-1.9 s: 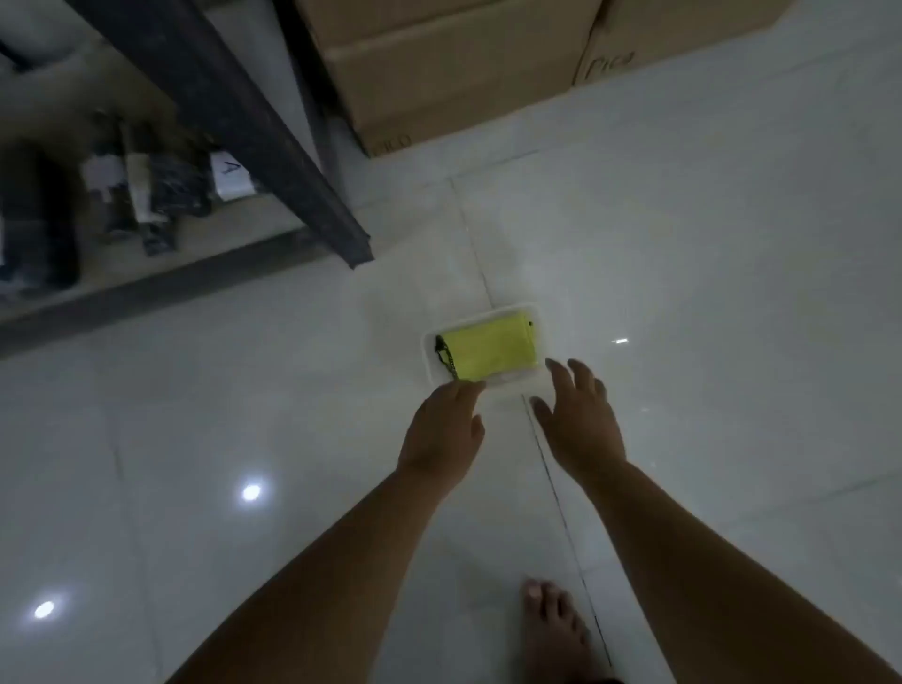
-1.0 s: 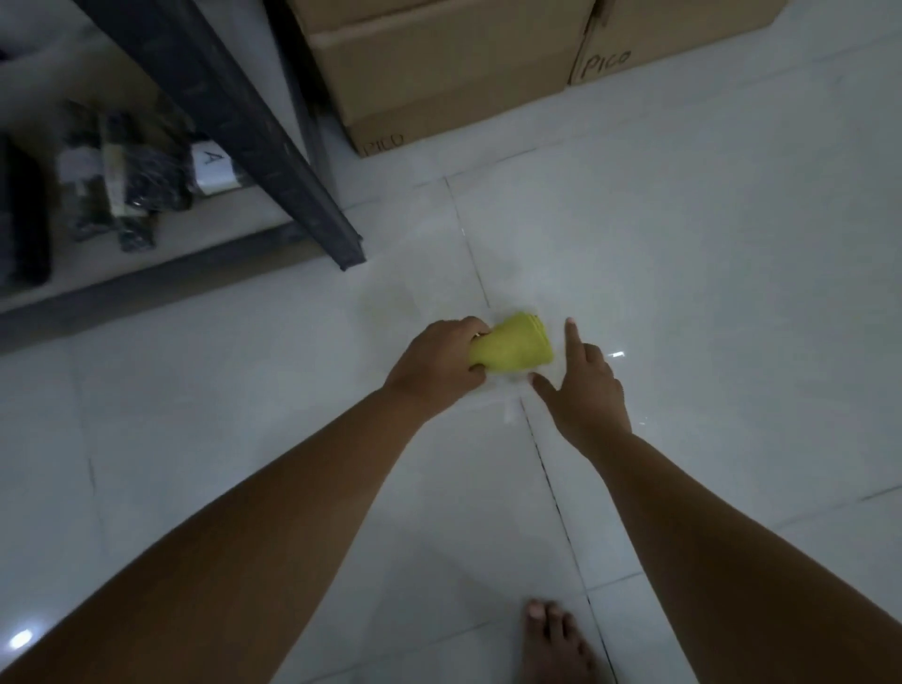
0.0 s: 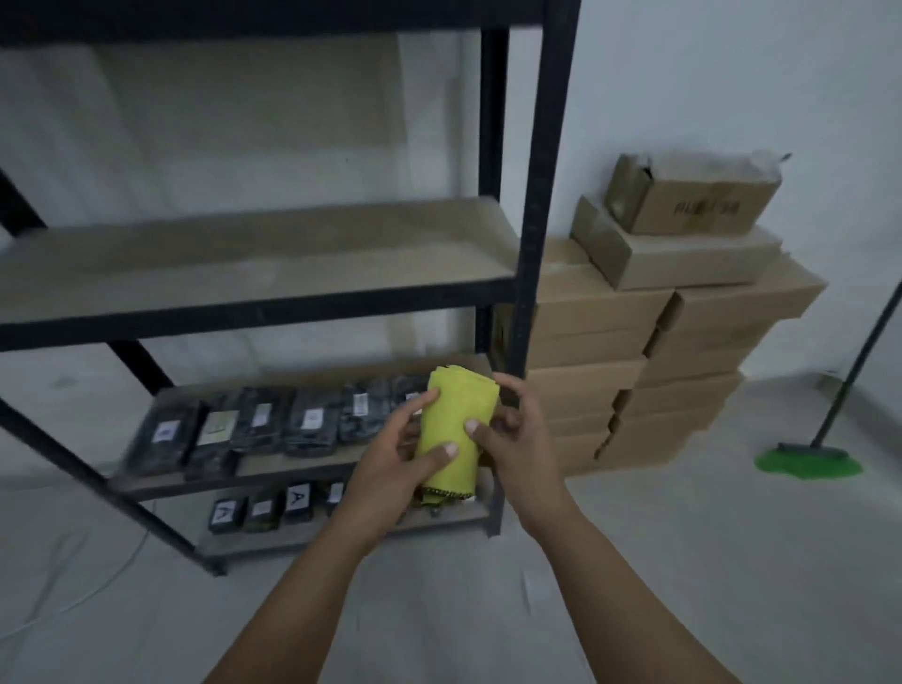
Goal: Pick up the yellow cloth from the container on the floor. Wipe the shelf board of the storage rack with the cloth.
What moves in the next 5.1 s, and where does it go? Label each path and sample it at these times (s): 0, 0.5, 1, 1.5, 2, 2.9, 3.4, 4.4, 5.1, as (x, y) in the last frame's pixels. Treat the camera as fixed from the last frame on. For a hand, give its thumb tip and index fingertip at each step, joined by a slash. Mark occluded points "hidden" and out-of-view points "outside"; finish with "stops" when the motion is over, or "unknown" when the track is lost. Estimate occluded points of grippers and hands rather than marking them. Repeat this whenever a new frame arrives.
yellow cloth: (455, 432) (381, 279) (434, 226) (490, 241) (496, 241) (492, 246) (470, 235) (483, 234) (445, 219)
left hand: (456, 446)/(441, 391) (394, 301)/(378, 215) (440, 246)/(431, 184) (486, 250)/(496, 220) (502, 252)/(520, 239) (500, 261)/(525, 247) (469, 241)/(480, 231) (481, 242)/(491, 233) (453, 227)/(457, 222)
right hand: (468, 427)/(488, 381) (412, 273)/(416, 227) (501, 210)/(521, 176) (518, 208)/(539, 178) (519, 229)/(530, 191) (519, 227)/(529, 192) (518, 228)/(535, 198) (516, 225)/(528, 190) (516, 228)/(526, 193)

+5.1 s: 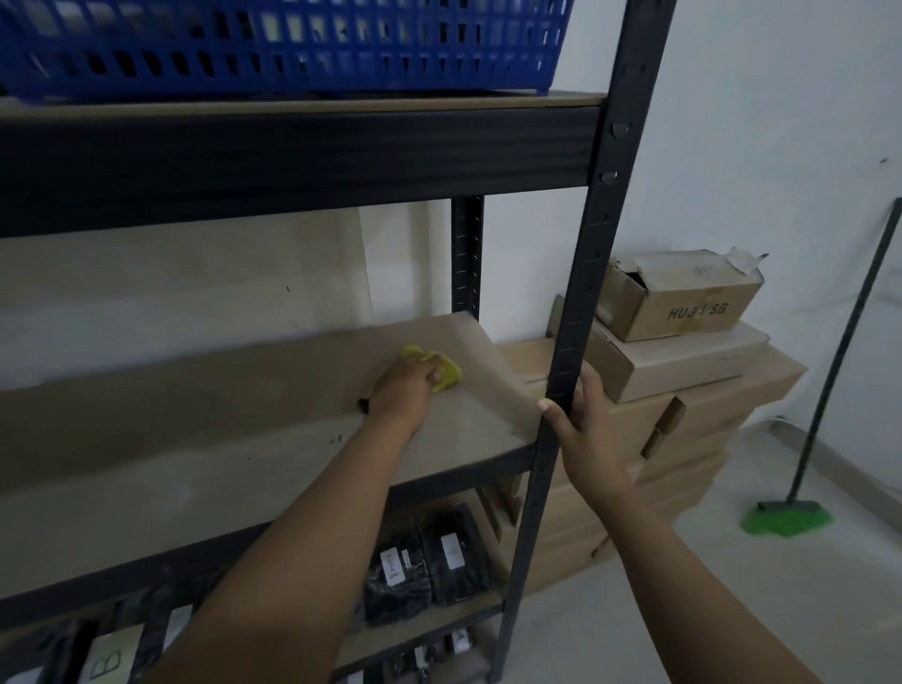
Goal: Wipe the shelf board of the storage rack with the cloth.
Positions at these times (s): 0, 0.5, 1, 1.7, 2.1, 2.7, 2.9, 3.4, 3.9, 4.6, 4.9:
yellow cloth: (430, 369) (399, 404) (400, 388) (397, 364) (458, 330) (423, 327) (393, 327) (435, 316) (335, 356) (389, 380) (436, 413)
left hand: (437, 372)/(438, 359) (361, 403)/(365, 378) (333, 444)/(340, 417) (332, 440)/(337, 410) (317, 450)/(313, 416) (277, 457)/(270, 426) (277, 457)/(270, 426) (277, 455)/(272, 425) (275, 457)/(272, 428) stops
right hand: (539, 398)/(552, 360) (430, 421)/(442, 398) (403, 403)/(414, 376) (394, 387)/(391, 352) (463, 350)/(470, 338) (424, 341)/(427, 324) (399, 330)/(400, 326) (427, 313)/(436, 323) (345, 354)/(326, 347) (409, 388)/(400, 362) (440, 438)/(448, 408)

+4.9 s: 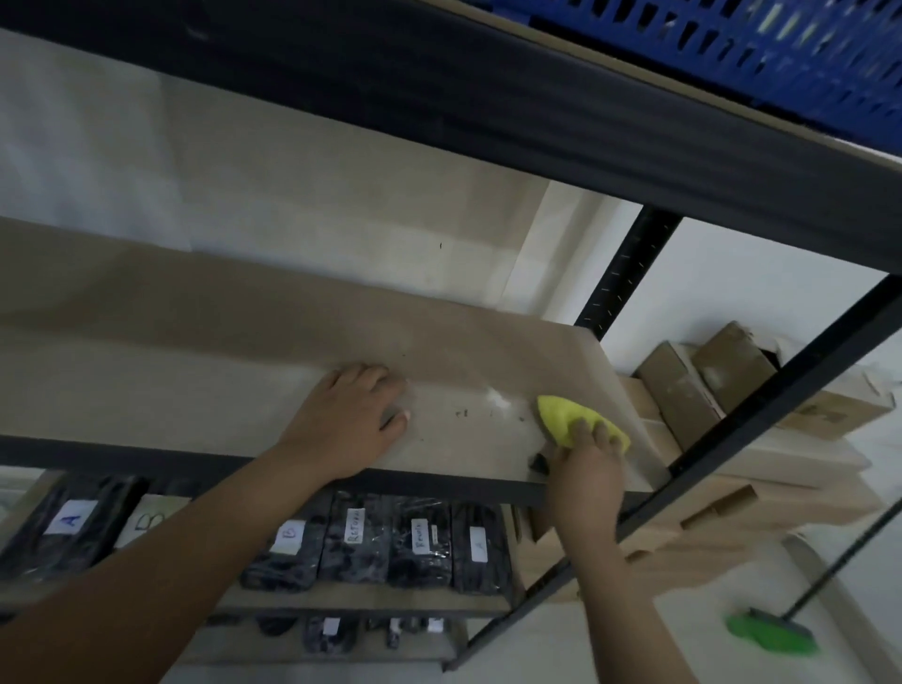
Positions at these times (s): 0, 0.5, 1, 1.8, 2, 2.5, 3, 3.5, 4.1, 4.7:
yellow cloth: (572, 424) (550, 342) (451, 363) (495, 384) (570, 374) (489, 388) (457, 414) (537, 377) (528, 403) (528, 329)
left hand: (406, 411)/(406, 378) (402, 407)/(401, 375) (399, 404)/(401, 376) (397, 403)/(401, 375) (378, 408)/(380, 370) (352, 408)/(359, 379) stops
right hand: (566, 449)/(577, 422) (547, 355)/(554, 341) (465, 364)/(443, 356) (509, 383)/(483, 365) (570, 385)/(577, 357) (502, 394)/(487, 390) (469, 425)/(454, 411) (542, 375)/(525, 376) (548, 404)/(531, 395) (522, 340)/(521, 326)

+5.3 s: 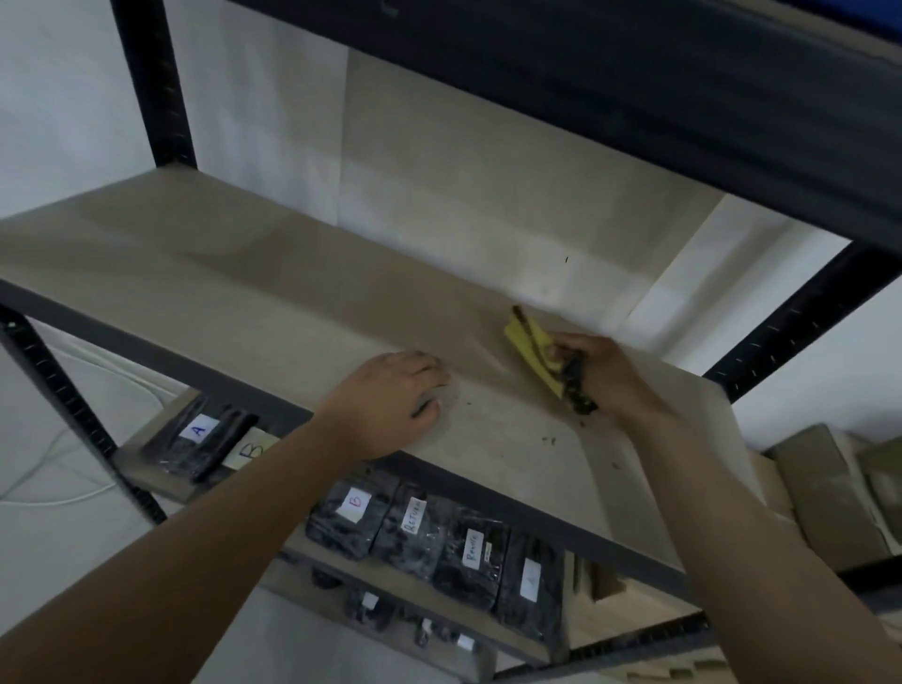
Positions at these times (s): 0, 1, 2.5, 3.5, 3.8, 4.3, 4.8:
yellow cloth: (540, 354) (563, 386) (432, 365) (503, 310) (470, 290) (408, 391) (569, 425)
left hand: (440, 397)/(450, 375) (387, 385)/(402, 354) (351, 360)/(364, 334) (344, 364)/(355, 342) (344, 361)/(355, 339) (341, 360)/(355, 340) (303, 356)/(324, 336)
right hand: (552, 347)/(530, 341) (574, 380)/(566, 368) (436, 370)/(426, 344) (513, 308)/(512, 302) (475, 281)/(474, 275) (415, 401)/(393, 393) (556, 434)/(564, 400)

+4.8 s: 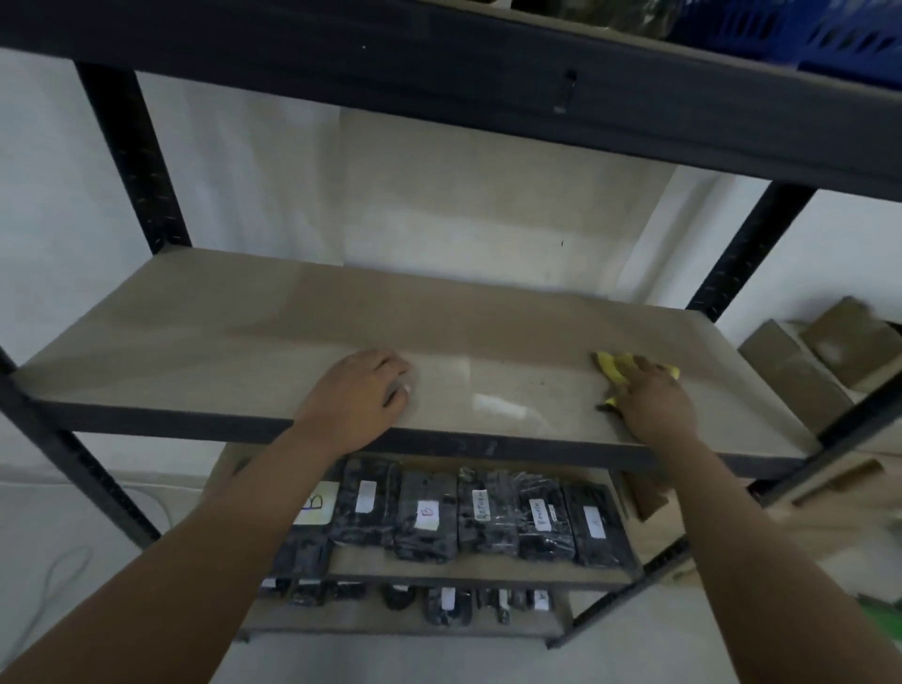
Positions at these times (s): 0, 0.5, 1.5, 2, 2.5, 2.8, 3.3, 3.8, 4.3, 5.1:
yellow cloth: (623, 375) (505, 416) (568, 342) (447, 291) (471, 289) (435, 333) (522, 354) (408, 396) (417, 354) (471, 361)
left hand: (404, 386)/(407, 364) (403, 389)/(407, 365) (369, 378)/(373, 359) (371, 377)/(373, 355) (370, 379)/(373, 351) (370, 376)/(378, 346) (372, 380)/(378, 346) (354, 403)/(363, 367) (333, 398)/(343, 360) (290, 368)/(288, 351)
right hand: (616, 385)/(610, 357) (519, 406)/(492, 416) (564, 346)/(562, 328) (446, 304)/(438, 281) (473, 290)/(467, 275) (440, 337)/(421, 327) (524, 344)/(517, 336) (425, 393)/(410, 379) (416, 356)/(411, 342) (470, 365)/(474, 339)

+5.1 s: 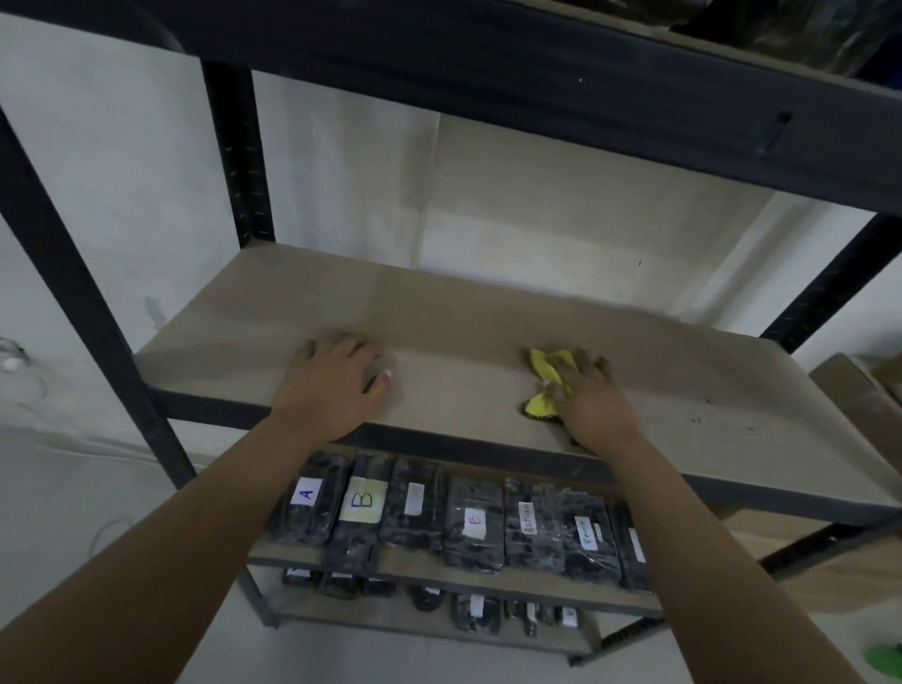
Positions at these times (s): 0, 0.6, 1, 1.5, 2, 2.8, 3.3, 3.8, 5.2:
yellow cloth: (551, 378) (486, 300) (520, 317) (458, 335) (499, 361) (463, 284) (490, 293) (360, 331) (445, 379)
left hand: (383, 374)/(376, 355) (384, 373)/(380, 346) (382, 376)/(382, 350) (358, 370)/(371, 348) (358, 369)/(373, 345) (328, 364)/(340, 344) (291, 365)/(303, 341) (287, 368)/(301, 341) (284, 370)/(297, 346)
right hand: (552, 382)/(553, 356) (488, 299)/(487, 281) (532, 322)/(522, 302) (464, 341)/(444, 319) (510, 367)/(502, 341) (463, 281)/(465, 271) (494, 289)/(489, 291) (365, 336)/(348, 326) (432, 391)/(441, 359)

